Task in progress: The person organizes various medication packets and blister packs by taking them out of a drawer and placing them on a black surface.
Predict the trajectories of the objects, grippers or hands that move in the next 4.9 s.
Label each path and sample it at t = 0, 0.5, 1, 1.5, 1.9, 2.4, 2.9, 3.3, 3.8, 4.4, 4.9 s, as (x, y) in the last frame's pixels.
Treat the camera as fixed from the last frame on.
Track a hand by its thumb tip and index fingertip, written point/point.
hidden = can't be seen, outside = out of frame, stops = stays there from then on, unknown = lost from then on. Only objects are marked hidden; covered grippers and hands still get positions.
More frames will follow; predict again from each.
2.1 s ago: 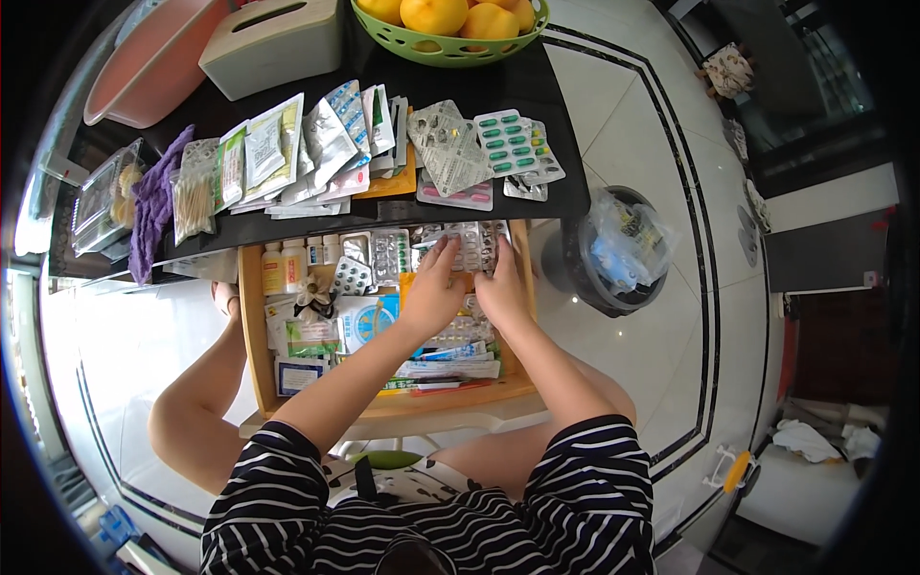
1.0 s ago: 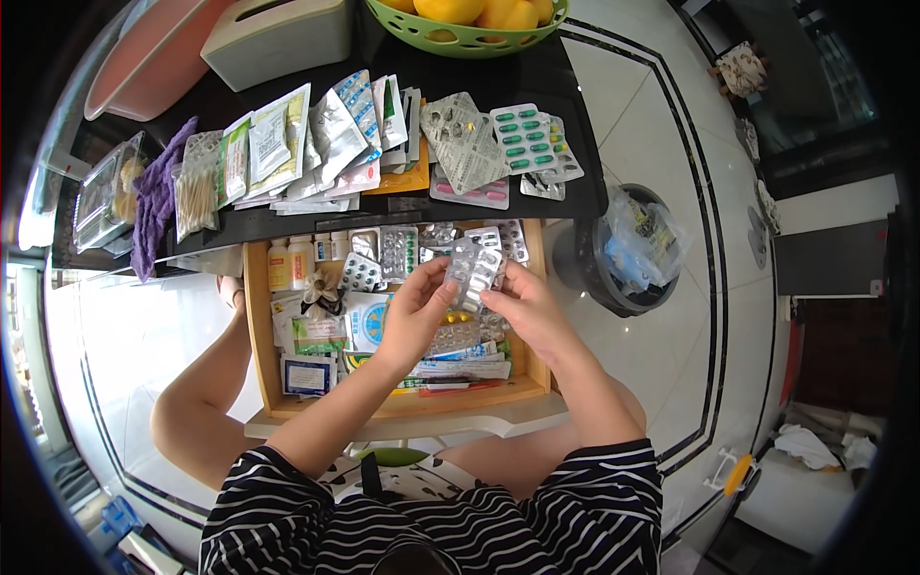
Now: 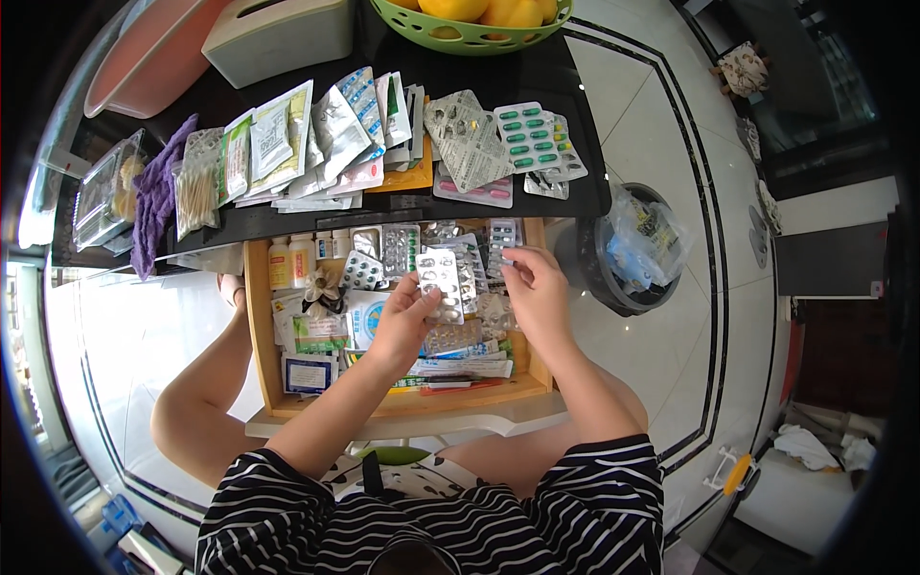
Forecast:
silver blister packs of white tablets: (440, 283) (440, 288) (440, 286) (408, 291) (428, 296) (431, 303) (432, 308) (476, 282) (463, 286) (463, 282) (523, 251)
blister pack of light green oval pills: hidden hidden hidden hidden hidden hidden hidden (405, 279) (411, 286) (416, 284) (497, 253)
left hand: (429, 293)/(427, 279) (433, 295)/(434, 282) (429, 296)/(429, 284) (390, 303)/(387, 275) (404, 306)/(403, 277) (395, 291)/(402, 281) (415, 306)/(418, 290) (397, 296)/(391, 260) (394, 286)/(389, 293) (401, 291)/(407, 277) (480, 306)/(452, 225)
right hand: (499, 268)/(501, 257) (462, 304)/(469, 288) (465, 303)/(467, 288) (491, 293)/(496, 260) (487, 299)/(492, 261) (478, 308)/(469, 283) (451, 325)/(448, 303) (480, 289)/(491, 269) (468, 294)/(481, 271) (465, 312)/(472, 273) (506, 282)/(537, 229)

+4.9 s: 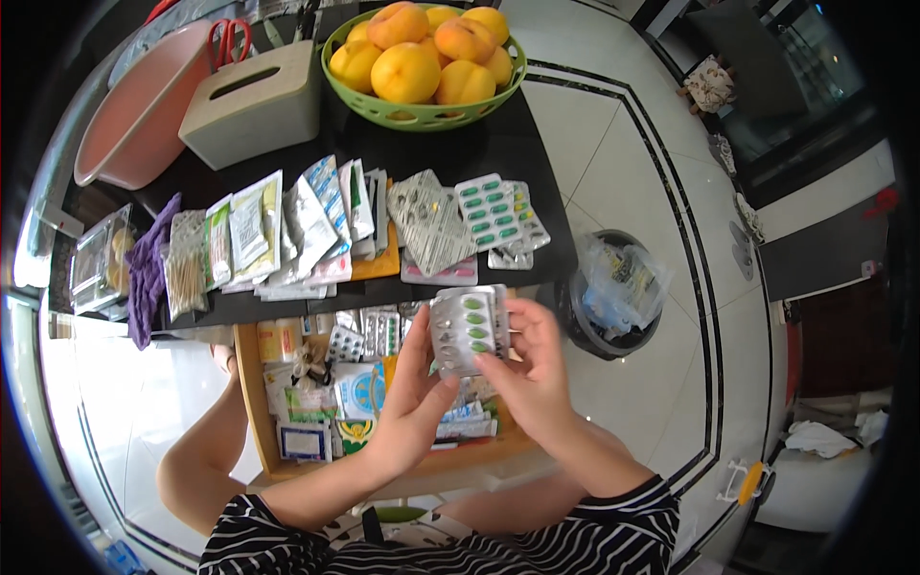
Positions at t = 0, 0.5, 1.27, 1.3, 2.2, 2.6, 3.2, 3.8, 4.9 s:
silver blister packs of white tablets: (489, 325) (488, 187) (478, 202) stops
blister pack of light green oval pills: (464, 329) (462, 186) (450, 198) stops
blister packs of large green capsules: hidden hidden hidden hidden (434, 325) (432, 331) (441, 334) (431, 347) (449, 331)
left hand: (450, 382)/(419, 307) (462, 269)/(444, 189) (446, 332)/(451, 268) (443, 345)/(452, 285) (418, 368)/(422, 337) (420, 390)/(429, 364) (422, 392)/(433, 362) (417, 377)/(399, 343) (428, 376)/(400, 319)
right hand: (474, 357)/(501, 303) (473, 211)/(494, 164) (487, 322)/(464, 277) (488, 335)/(465, 294) (449, 352)/(456, 321) (432, 354)/(439, 338) (433, 347)/(443, 341) (439, 368)/(438, 347) (452, 367)/(477, 294)

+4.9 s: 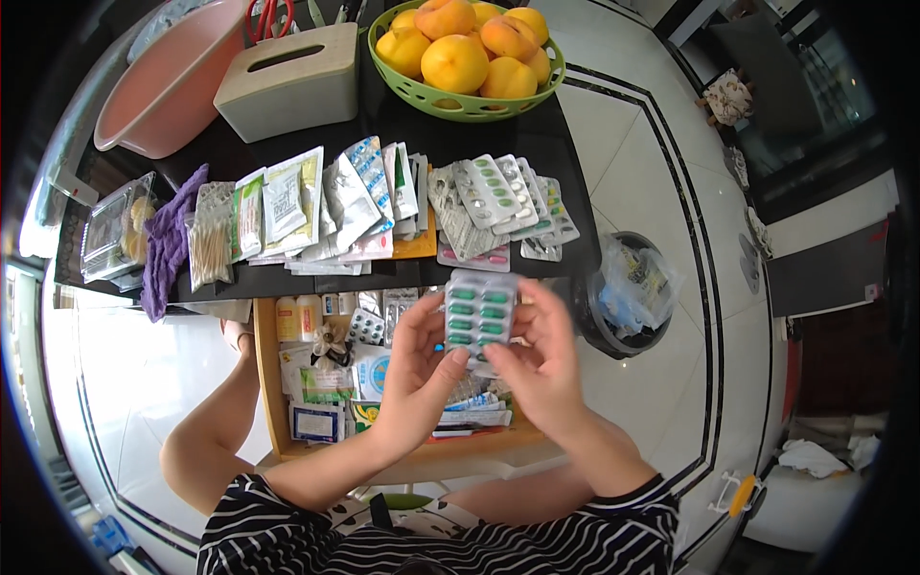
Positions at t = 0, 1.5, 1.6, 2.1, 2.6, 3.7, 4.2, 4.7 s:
blister packs of large green capsules: (479, 315) (444, 181) stops
blister packs of dark red round pills: (499, 308) (499, 308) (499, 308) (496, 306) (484, 318) (434, 335) (430, 339) (346, 328)
left hand: (459, 357)/(434, 301) (465, 351)/(469, 319) (465, 342)/(461, 316) (487, 336)/(476, 310) (463, 325)/(467, 317) (413, 334)/(411, 320) (406, 345)/(405, 321) (325, 357)/(310, 301)
right hand: (483, 349)/(512, 280) (500, 341)/(489, 321) (499, 342)/(500, 313) (494, 354)/(505, 316) (486, 354)/(481, 343) (467, 333)/(466, 329) (439, 362)/(450, 332) (351, 365)/(365, 302)

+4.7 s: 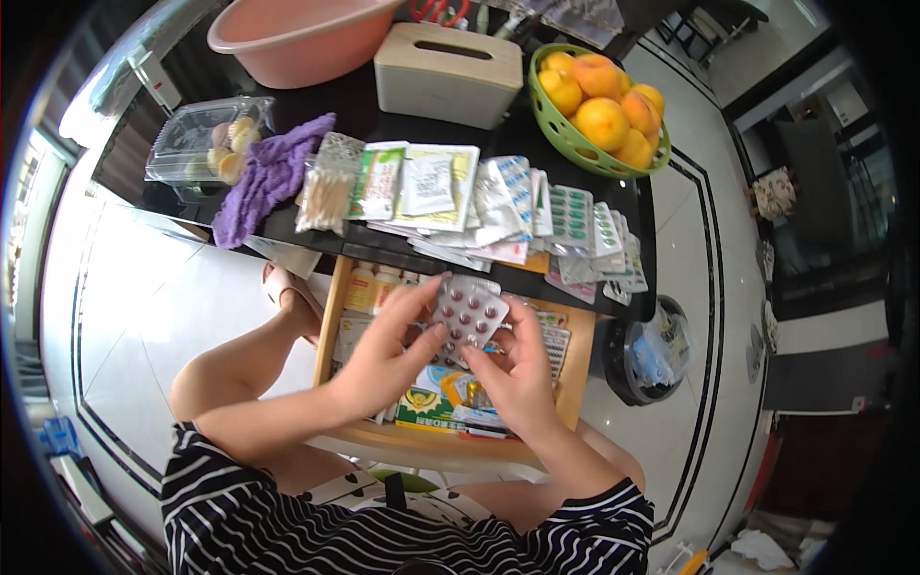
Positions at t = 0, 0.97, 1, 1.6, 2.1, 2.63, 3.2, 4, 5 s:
blister packs of dark red round pills: (467, 316) (371, 174) stops
clear blister pack of pale pills: (493, 395) (493, 395) (493, 395) (493, 395) (493, 395) (490, 393) (452, 376) (431, 360) hidden
yellow pill blister pack: (485, 388) (485, 388) (485, 388) (485, 388) (485, 388) (486, 389) (487, 390) (473, 373) (458, 386)
left hand: (437, 337)/(437, 282) (342, 221)/(354, 170) (342, 220)/(354, 170) (359, 299)/(415, 230) (447, 387)/(464, 364) (480, 403)/(484, 387) (446, 377)/(446, 372) (446, 370)/(440, 355) (461, 392)/(458, 369)
right hand: (459, 350)/(486, 298) (377, 185)/(388, 136) (379, 186)/(387, 138) (429, 299)/(425, 226) (513, 390)/(510, 365) (513, 393)/(514, 380) (500, 392)/(496, 372) (470, 396)/(474, 385) (522, 384)/(520, 371)

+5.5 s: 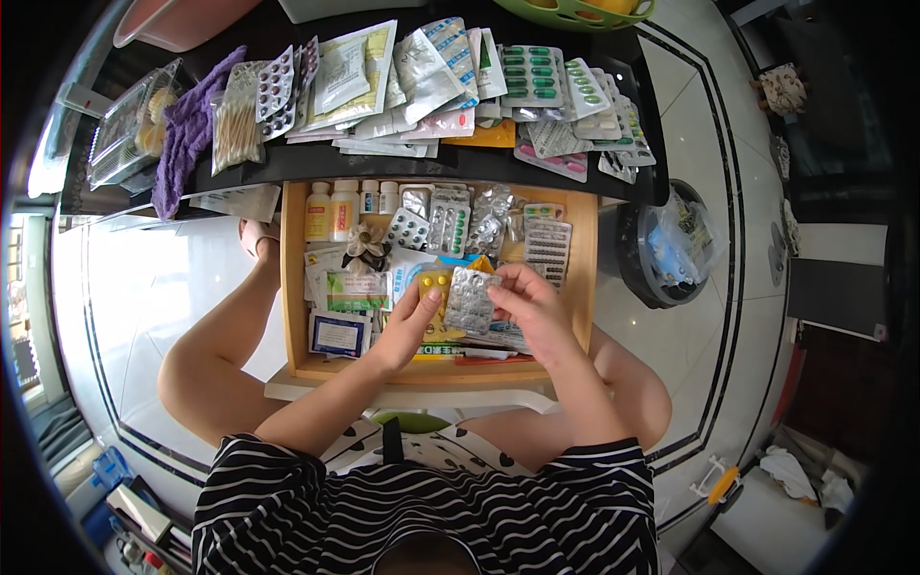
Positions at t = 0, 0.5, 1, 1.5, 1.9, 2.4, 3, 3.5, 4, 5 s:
yellow pill blister pack: (434, 299) (427, 289) (435, 294) (330, 195) (260, 91) (254, 90) (261, 79) stops
small silver foil blister pack: (471, 299) (452, 302) (443, 301) (350, 197) (275, 81) (271, 71) (245, 75) stops
left hand: (433, 292)/(433, 276) (438, 293)/(430, 270) (439, 309)/(436, 280) (329, 207)/(319, 154) (222, 109)/(214, 72) (239, 99)/(242, 66) (232, 131)/(244, 69) (372, 293)/(392, 245) (427, 323)/(445, 298) (439, 253)/(442, 216)
right hand: (487, 288)/(487, 280) (468, 294)/(474, 288) (452, 317)/(473, 309) (349, 238)/(368, 203) (267, 99)/(277, 62) (262, 83)/(266, 50) (265, 115)/(233, 77) (416, 288)/(390, 260) (503, 308)/(493, 292) (467, 270)/(465, 229)

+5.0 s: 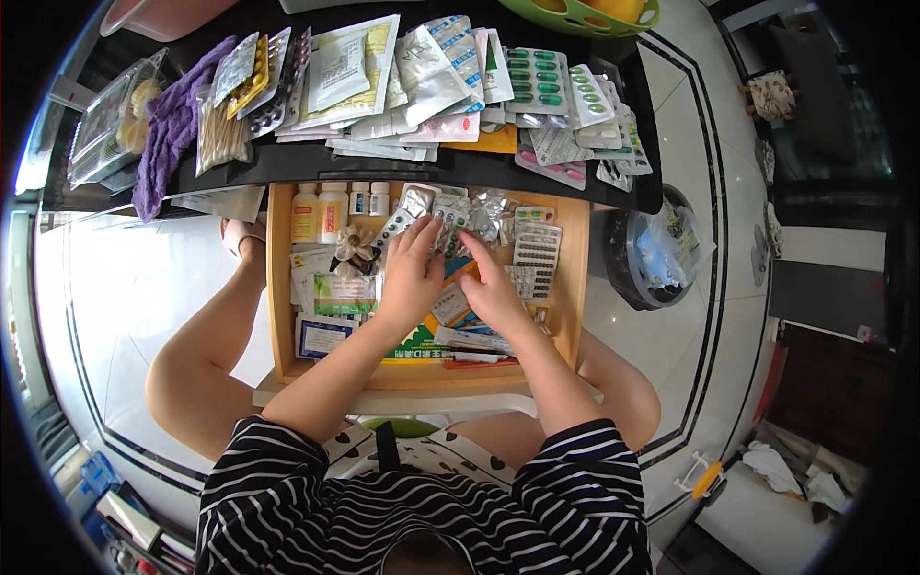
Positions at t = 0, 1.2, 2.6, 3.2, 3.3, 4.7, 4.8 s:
silver blister packs with small green pills: (448, 226) (449, 248) (348, 61) (326, 67) stops
left hand: (429, 256)/(433, 218) (429, 260)/(423, 220) (312, 127)/(319, 39) (429, 313)/(468, 255) (444, 311)/(479, 259) (502, 275)/(499, 241) (493, 273)/(487, 250)
right hand: (457, 273)/(455, 231) (454, 270)/(472, 233) (370, 57)/(358, 27) (531, 270)/(512, 250) (543, 270)/(527, 251) (539, 270)/(537, 254) (530, 270)/(531, 246)

